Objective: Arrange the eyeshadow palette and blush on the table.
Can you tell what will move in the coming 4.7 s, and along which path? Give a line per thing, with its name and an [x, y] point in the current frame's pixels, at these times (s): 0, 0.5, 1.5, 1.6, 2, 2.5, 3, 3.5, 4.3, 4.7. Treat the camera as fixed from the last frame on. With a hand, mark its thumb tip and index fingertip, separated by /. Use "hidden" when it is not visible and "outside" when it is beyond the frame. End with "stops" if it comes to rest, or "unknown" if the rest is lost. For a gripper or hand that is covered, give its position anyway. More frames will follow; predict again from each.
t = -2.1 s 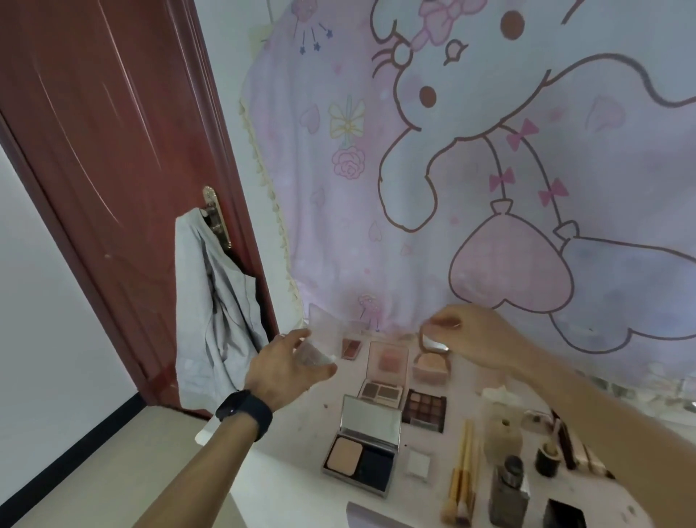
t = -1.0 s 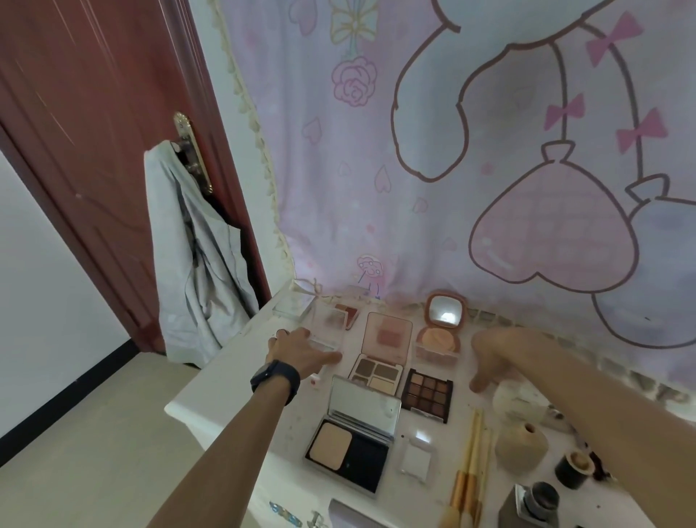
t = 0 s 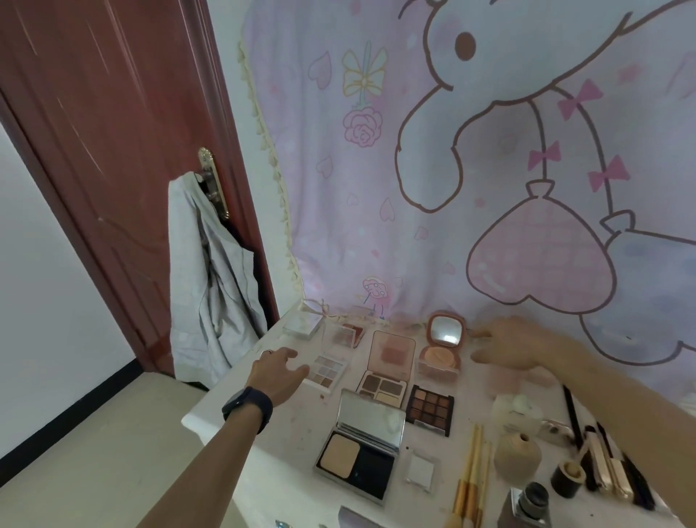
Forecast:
small silver mirrored blush compact: [303, 323] [303, 323] [303, 323] [298, 324] [273, 342] [258, 355] [241, 373] [381, 492] outside outside
left hand: [307, 367]/[295, 354] [243, 402]/[246, 387] [288, 341]/[296, 322] [287, 341]/[292, 328] [276, 354]/[265, 348] [259, 373]/[252, 353] [242, 400]/[236, 358] [390, 527]/[368, 434] outside outside
right hand: [470, 354]/[468, 333] [277, 405]/[269, 382] [238, 434]/[251, 394] [238, 434]/[251, 394] [238, 435]/[251, 395] [239, 434]/[251, 394] [273, 367]/[260, 384] [386, 509]/[367, 501] outside outside

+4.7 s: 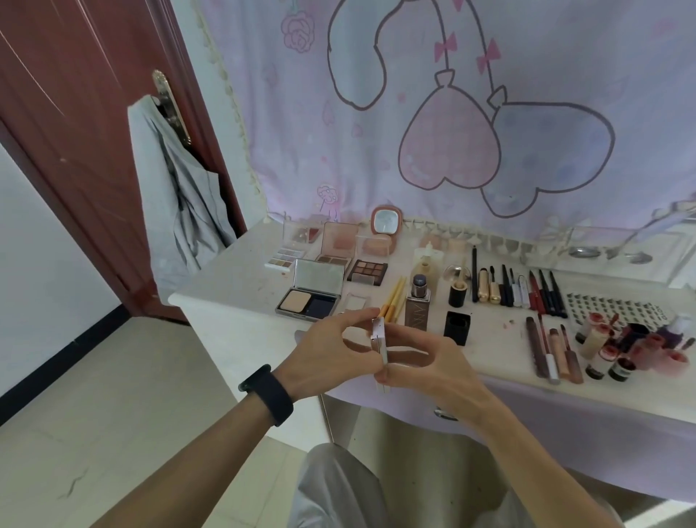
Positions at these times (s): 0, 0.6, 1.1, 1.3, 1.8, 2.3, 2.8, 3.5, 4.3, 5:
small silver mirrored blush compact: [380, 346] [365, 354] [325, 336] [306, 322] [271, 304] [274, 326] [271, 325] [273, 329] [268, 334] [229, 284]
left hand: [375, 360]/[382, 308] [364, 352]/[374, 334] [311, 326]/[328, 327] [298, 314]/[316, 322] [252, 298]/[277, 309] [283, 348]/[270, 319] [278, 347]/[262, 320] [270, 354]/[267, 318] [274, 370]/[267, 323] [242, 313]/[228, 300]
right hand: [372, 370]/[370, 320] [355, 357]/[351, 341] [322, 328]/[318, 324] [308, 315]/[309, 312] [298, 276]/[306, 302] [288, 291]/[296, 314] [292, 288]/[302, 307] [295, 289]/[302, 309] [283, 296]/[291, 321] [340, 369]/[341, 343]

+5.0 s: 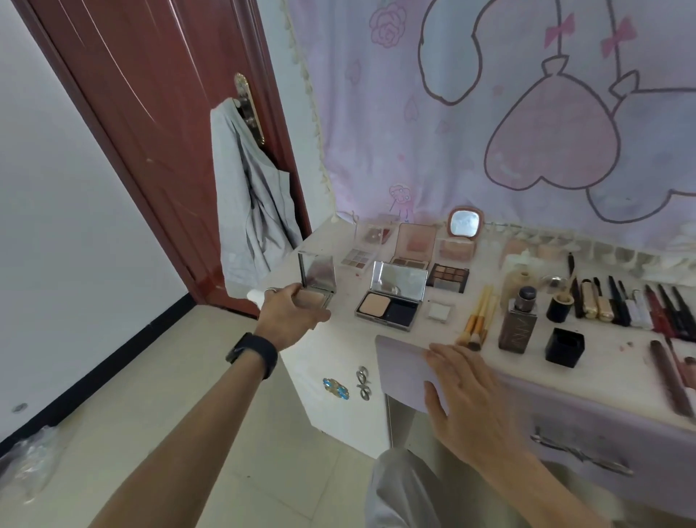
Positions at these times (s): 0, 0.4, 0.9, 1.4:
small silver mirrored blush compact: [314, 285] [335, 273] stops
left hand: [328, 316]/[311, 300] [346, 294]/[324, 285] [351, 288]/[316, 269] [349, 290]/[324, 275]
right hand: [431, 382]/[430, 353] [430, 386]/[424, 345] [431, 385]/[424, 343] [434, 396]/[426, 350]

